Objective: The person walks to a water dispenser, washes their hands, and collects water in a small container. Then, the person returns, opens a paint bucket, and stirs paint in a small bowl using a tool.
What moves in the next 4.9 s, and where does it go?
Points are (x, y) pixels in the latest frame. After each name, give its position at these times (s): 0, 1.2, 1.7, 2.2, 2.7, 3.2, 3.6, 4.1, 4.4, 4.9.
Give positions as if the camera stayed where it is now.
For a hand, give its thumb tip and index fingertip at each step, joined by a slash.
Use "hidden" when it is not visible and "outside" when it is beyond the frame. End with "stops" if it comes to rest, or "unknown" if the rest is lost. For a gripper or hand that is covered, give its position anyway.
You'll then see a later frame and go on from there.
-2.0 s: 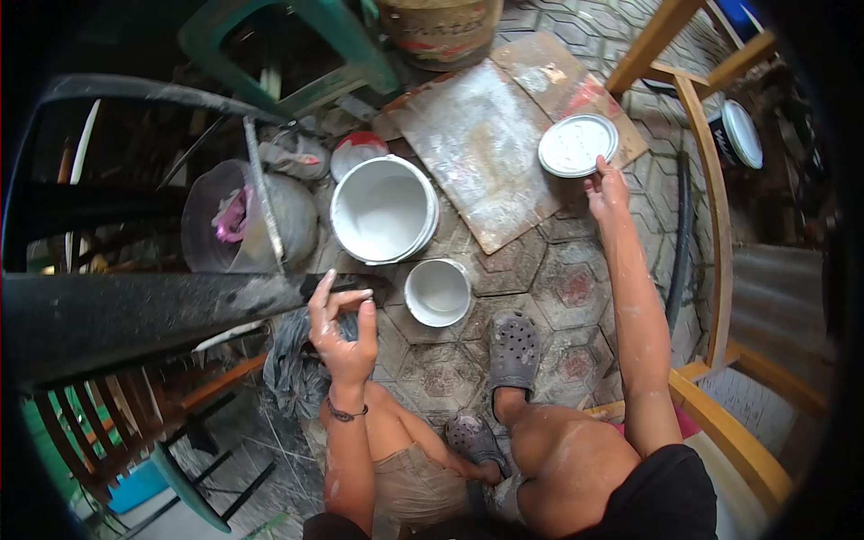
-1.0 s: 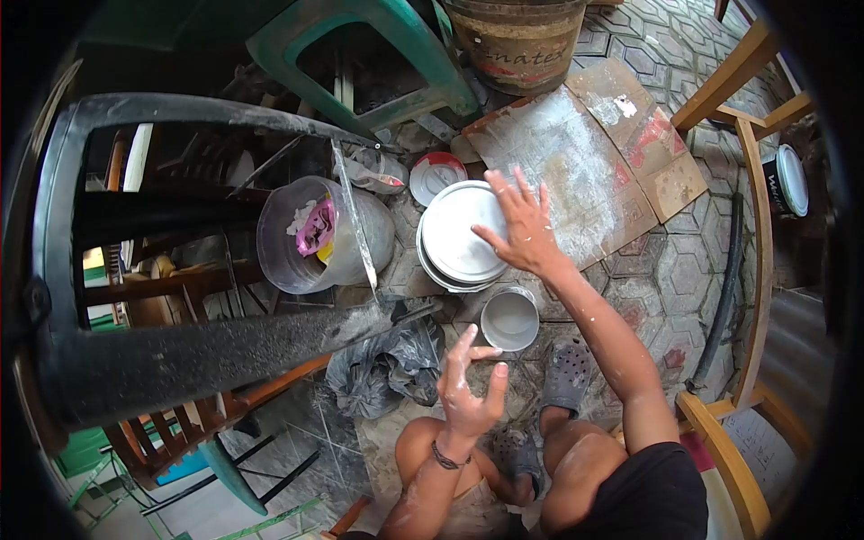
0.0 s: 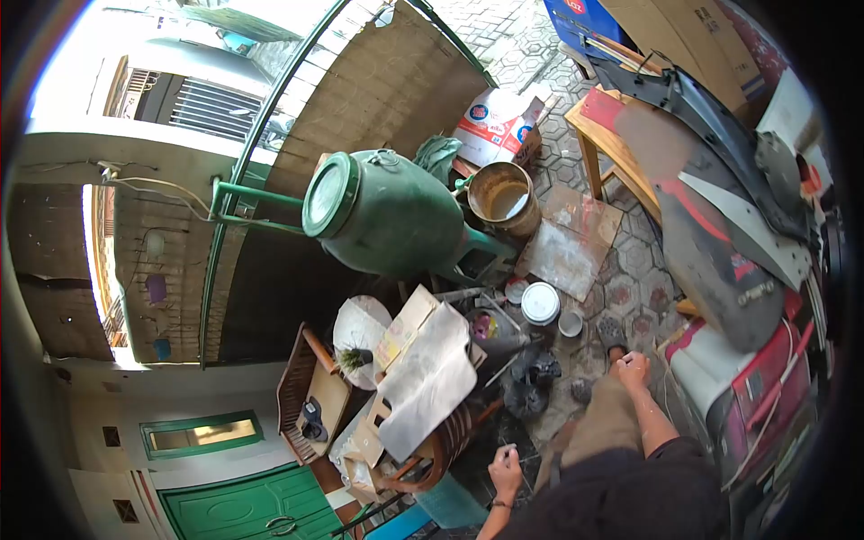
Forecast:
left hand: (516, 451)/(513, 446) (558, 342)/(564, 324) (541, 258)/(545, 243) (463, 194)/(489, 175) (410, 173)/(435, 159) (388, 144)/(409, 134) (388, 143)/(408, 134) (408, 132)/(418, 131) (403, 125)/(407, 126) (380, 115)/(389, 115)
right hand: (622, 362)/(625, 364) (664, 260)/(672, 276) (618, 205)/(623, 206) (547, 154)/(547, 158) (464, 102)/(465, 121) (435, 105)/(437, 111) (419, 110)/(419, 116) (415, 99)/(421, 102) (405, 92)/(421, 93) (389, 74)/(387, 101)

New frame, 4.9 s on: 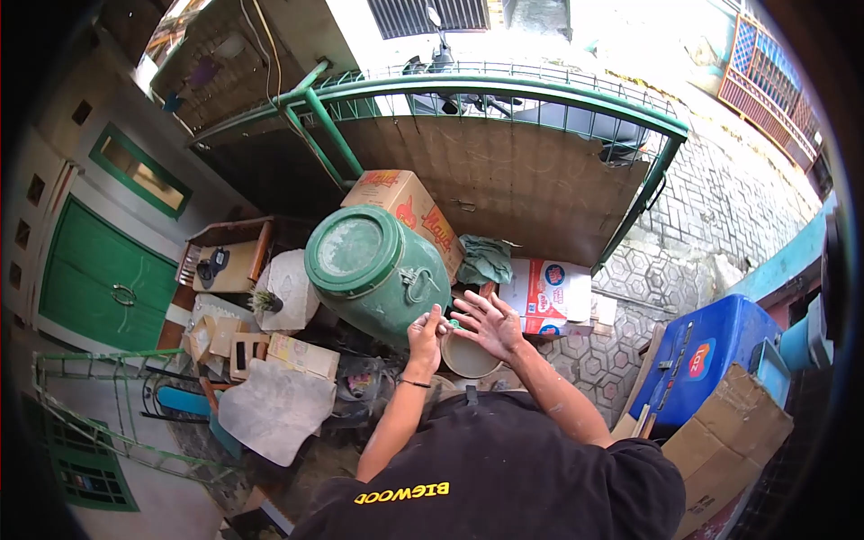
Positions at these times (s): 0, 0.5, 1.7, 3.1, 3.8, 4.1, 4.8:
left hand: (435, 308)/(441, 316) (438, 323)/(445, 334) (437, 362)/(439, 363) (377, 431)/(382, 432) (408, 364)/(413, 376) (428, 350)/(437, 353) (447, 338)/(456, 343)
right hand: (495, 292)/(465, 293) (509, 317)/(482, 315) (481, 334)/(461, 334) (436, 405)/(430, 414) (466, 324)/(464, 335) (486, 325)/(481, 327) (474, 310)/(469, 312)

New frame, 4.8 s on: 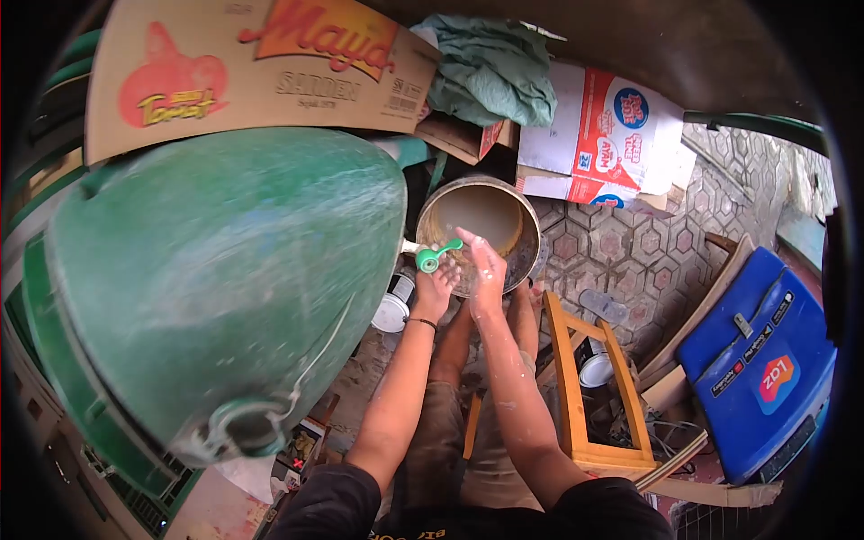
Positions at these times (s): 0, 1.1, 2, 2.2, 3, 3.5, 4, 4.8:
green plastic tap handle: (432, 256) (427, 261) (427, 261) (427, 261) (427, 261) (427, 261) (432, 254) (431, 275)
left hand: (424, 252)/(443, 254) (434, 218)/(449, 208) (433, 218)/(442, 208) (431, 216)/(440, 206) (434, 220)/(443, 213) (431, 229)/(434, 221) (429, 254)/(427, 254) (333, 472)/(328, 468)
right hand: (475, 240)/(463, 229) (439, 210)/(442, 202) (435, 206)/(448, 195) (425, 221)/(438, 205) (444, 215)/(454, 227) (446, 209)/(438, 218) (479, 242)/(474, 231) (502, 312)/(493, 322)

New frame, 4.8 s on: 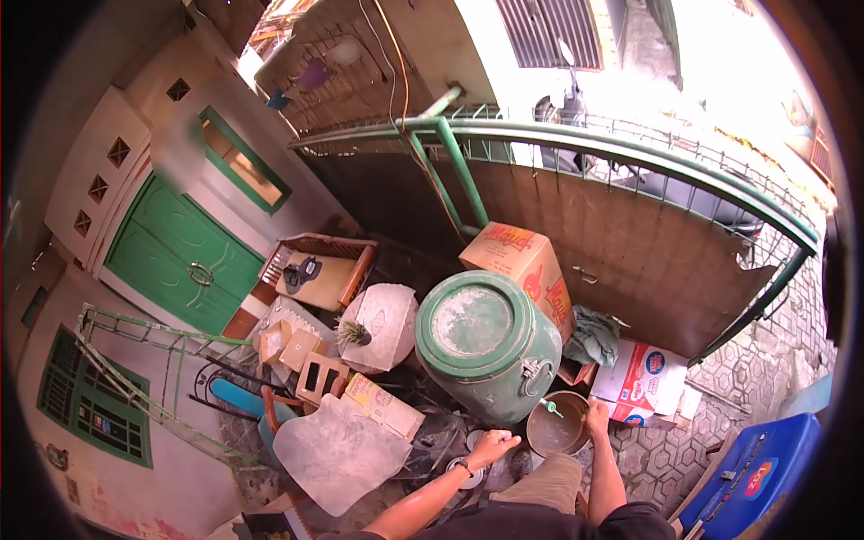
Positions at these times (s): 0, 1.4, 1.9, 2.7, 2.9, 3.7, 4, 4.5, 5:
left hand: (517, 437)/(503, 447) (547, 444)/(545, 436) (589, 403)/(576, 424) (663, 399)/(656, 395) (656, 406)/(649, 404) (582, 434)/(576, 433) (525, 448)/(529, 430) (410, 498)/(416, 473) outside/(373, 524)
right hand: (592, 396)/(586, 407) (592, 432)/(598, 424) (728, 335)/(734, 333) (764, 329)/(766, 317) (772, 333)/(774, 323) (599, 441)/(593, 419) (538, 440)/(534, 420) (407, 480)/(405, 456) (362, 529)/(360, 514)

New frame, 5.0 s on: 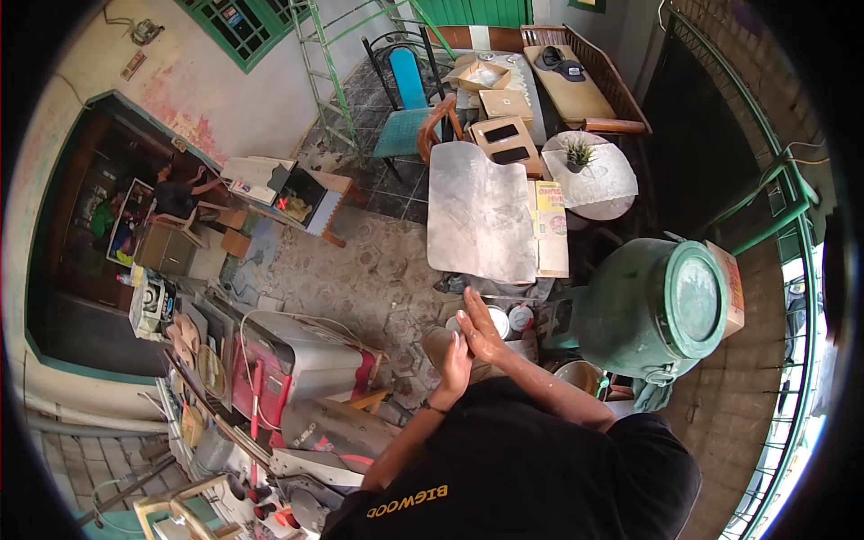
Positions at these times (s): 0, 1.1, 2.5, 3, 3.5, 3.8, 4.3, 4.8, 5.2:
left hand: (443, 332)/(467, 317) (317, 161)/(328, 163) (345, 68)/(352, 63) (336, 83)/(348, 79) (328, 97)/(341, 94) (325, 115)/(338, 113) (294, 163)/(309, 163) (214, 49)/(212, 40) (194, 62)/(189, 57)
right hand: (459, 315)/(465, 295) (346, 159)/(347, 166) (368, 103)/(371, 106) (317, 173)/(324, 179) (298, 185)/(304, 192) (285, 198)/(290, 205) (260, 246)/(264, 252) (102, 172)/(102, 159) (165, 76)/(173, 62)

